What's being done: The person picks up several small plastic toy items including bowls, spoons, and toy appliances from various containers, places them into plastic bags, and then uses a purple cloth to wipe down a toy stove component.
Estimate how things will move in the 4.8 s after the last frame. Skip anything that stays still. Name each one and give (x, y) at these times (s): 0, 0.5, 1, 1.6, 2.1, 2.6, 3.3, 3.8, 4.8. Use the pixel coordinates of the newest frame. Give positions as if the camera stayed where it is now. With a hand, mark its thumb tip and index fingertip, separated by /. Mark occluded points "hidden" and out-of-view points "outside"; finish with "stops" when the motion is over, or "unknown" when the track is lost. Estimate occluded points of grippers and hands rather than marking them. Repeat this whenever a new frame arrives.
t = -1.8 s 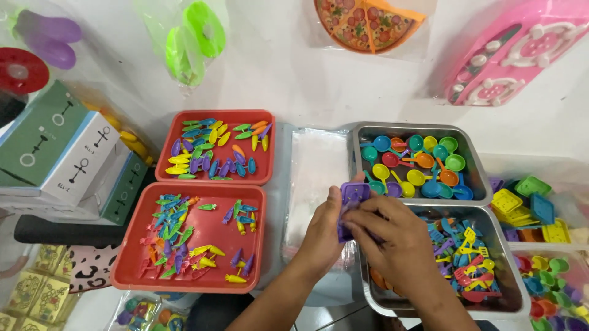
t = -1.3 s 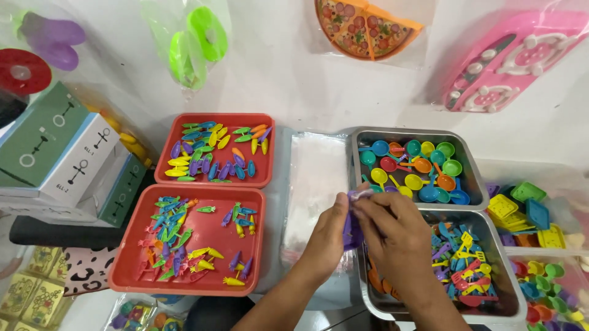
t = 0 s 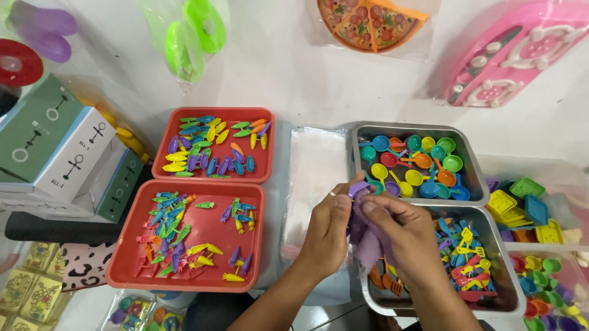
purple toy stove: (357, 208) (358, 207) (343, 203) (340, 203) (340, 204) (350, 206) (344, 207) (333, 197) (333, 199)
light purple cloth: (370, 235) (381, 213) (361, 221) (357, 218) (362, 212) (364, 215) (357, 217) (349, 221) (344, 253)
left hand: (344, 196)/(368, 181) (348, 197)/(369, 185) (325, 188)/(357, 174) (318, 186)/(353, 173) (317, 185)/(353, 172) (331, 191)/(363, 177) (320, 187)/(355, 175) (313, 187)/(342, 164) (311, 198)/(341, 166)
right hand: (368, 210)/(360, 200) (375, 208)/(370, 197) (357, 224)/(350, 212) (354, 223)/(349, 214) (355, 224)/(351, 213) (354, 224)/(351, 213) (348, 228)/(345, 219) (342, 231)/(336, 221) (338, 229)/(329, 220)

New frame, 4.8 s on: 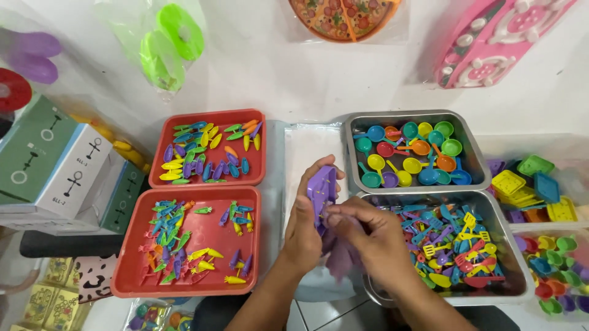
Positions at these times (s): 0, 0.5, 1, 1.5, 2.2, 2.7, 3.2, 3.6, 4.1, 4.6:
purple toy stove: (322, 196) (328, 200) (331, 202) (342, 207) stops
light purple cloth: (341, 248) (344, 192) (346, 196) (363, 184) (356, 194) (357, 216) (363, 196) (349, 203) (347, 209) (356, 210)
left hand: (298, 198)/(330, 162) (305, 186)/(335, 159) (306, 186)/(343, 165) (323, 187)/(354, 173) (328, 189)/(358, 175) (326, 189)/(357, 174) (321, 186)/(356, 178) (320, 185)/(356, 175) (326, 188)/(365, 185) (320, 184)/(358, 177)
right hand: (334, 225)/(324, 217) (347, 211)/(341, 200) (351, 213)/(346, 203) (364, 203)/(358, 190) (355, 208)/(351, 198) (351, 206)/(354, 186) (358, 205)/(357, 192) (347, 218)/(343, 208) stops

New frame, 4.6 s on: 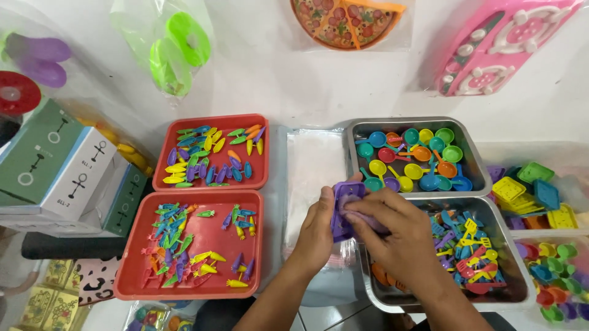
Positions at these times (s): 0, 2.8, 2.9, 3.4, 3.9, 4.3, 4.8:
purple toy stove: (345, 210) (303, 195) (307, 195) (329, 194) (325, 197) (339, 201) (336, 198)
light purple cloth: (359, 213) (327, 220) (331, 220) (372, 208) (393, 207) (381, 206) (386, 220)
left hand: (323, 188)/(360, 181) (279, 178)/(309, 161) (282, 180)/(311, 160) (293, 180)/(326, 165) (310, 182)/(329, 162) (368, 220)/(354, 172) (360, 215)/(353, 178)
right hand: (351, 224)/(347, 213) (413, 261)/(421, 247) (413, 272)/(423, 259) (377, 208)/(374, 178) (392, 196)/(393, 171) (382, 192)/(379, 189) (402, 194)/(381, 186)

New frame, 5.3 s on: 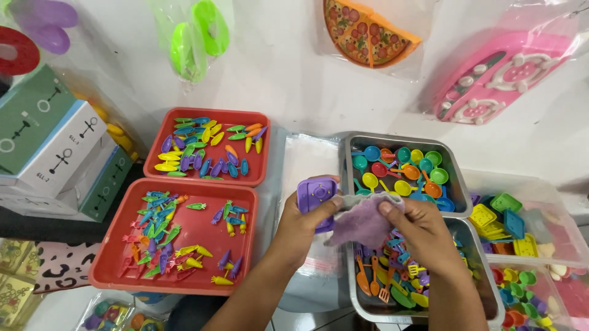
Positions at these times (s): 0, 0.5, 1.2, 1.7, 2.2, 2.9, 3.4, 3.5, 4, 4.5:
purple toy stove: (318, 200) (324, 201) (322, 202) (332, 207) (335, 212) (330, 205) (336, 202) stops
light purple cloth: (364, 222) (363, 229) (340, 211) (371, 210) (347, 212) (342, 220) (343, 229) (343, 227) (343, 229) (343, 233)
left hand: (340, 202)/(336, 182) (349, 220)/(344, 186) (302, 184)/(335, 172) (314, 187)/(340, 175) (323, 193)/(355, 190) (311, 187)/(345, 178) (316, 189)/(350, 182) (317, 190)/(351, 187) stops
right hand: (385, 206)/(380, 225) (367, 232)/(369, 213) (347, 235)/(333, 206) (377, 214)/(375, 186) (349, 237)/(336, 202) (351, 240)/(333, 212) (351, 246)/(328, 217) (354, 245)/(330, 211) (352, 246)/(329, 215) (357, 253)/(326, 224)

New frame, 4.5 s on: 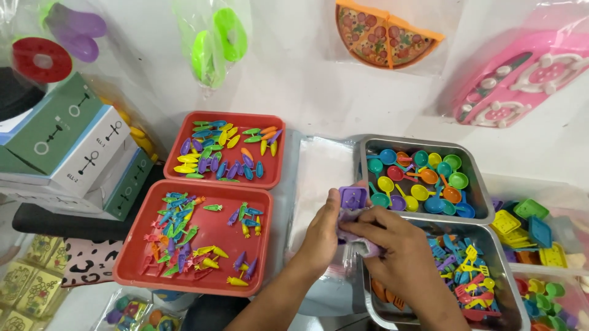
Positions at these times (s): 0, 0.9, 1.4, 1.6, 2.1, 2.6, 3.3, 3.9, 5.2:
purple toy stove: (351, 206) (353, 214) (352, 232) (355, 229) (347, 213) (337, 217) (317, 190) (341, 234) (302, 201)
light purple cloth: (359, 237) (362, 228) (367, 227) (373, 227) (387, 231) (374, 234) (337, 220) (349, 215) (332, 230)
left hand: (329, 192)/(366, 193) (336, 194)/(372, 189) (344, 199)/(376, 190) (348, 201)/(376, 191) (326, 190)/(359, 178) (328, 193)/(340, 182) (287, 182)/(337, 169) (328, 199)/(351, 192) (269, 175)/(317, 160)
right hand: (373, 257)/(342, 227) (366, 247)/(348, 212) (366, 242)/(355, 210) (379, 236)/(364, 204) (400, 235)/(383, 199) (359, 236)/(356, 203) (328, 260)/(317, 214) (351, 244)/(343, 197) (354, 272)/(323, 232)

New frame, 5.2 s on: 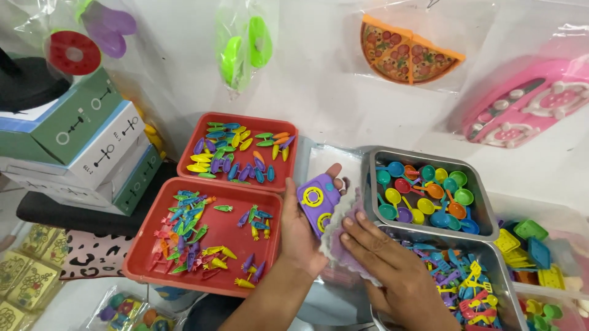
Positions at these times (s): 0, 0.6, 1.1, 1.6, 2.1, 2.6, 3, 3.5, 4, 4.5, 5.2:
purple toy stove: (319, 206) (360, 242) (365, 249) (365, 252) (370, 229) (344, 201) (356, 210) (362, 217) (367, 217) (374, 211) (369, 221)
light purple cloth: (348, 236) (376, 226) (380, 230) (381, 236) (399, 250) (378, 251) (422, 221) (380, 222) (376, 232) (376, 234) (383, 223)
left hand: (289, 179)/(337, 167) (339, 204)/(380, 213) (358, 206)/(374, 221) (358, 206)/(382, 212) (348, 202)/(377, 224) (325, 191)/(352, 173) (335, 195)/(363, 207) (341, 201)/(365, 226) (350, 203)/(379, 219) (358, 205)/(388, 205) (358, 206)/(383, 209)
right hand: (367, 279)/(340, 237) (370, 248)/(369, 207) (373, 248)/(369, 211) (381, 257)/(374, 218) (396, 264)/(390, 229) (387, 263)/(369, 235) (419, 231)/(432, 217) (390, 246)/(373, 213) (388, 259)/(367, 231) (381, 258)/(368, 228) (381, 243)/(375, 212)

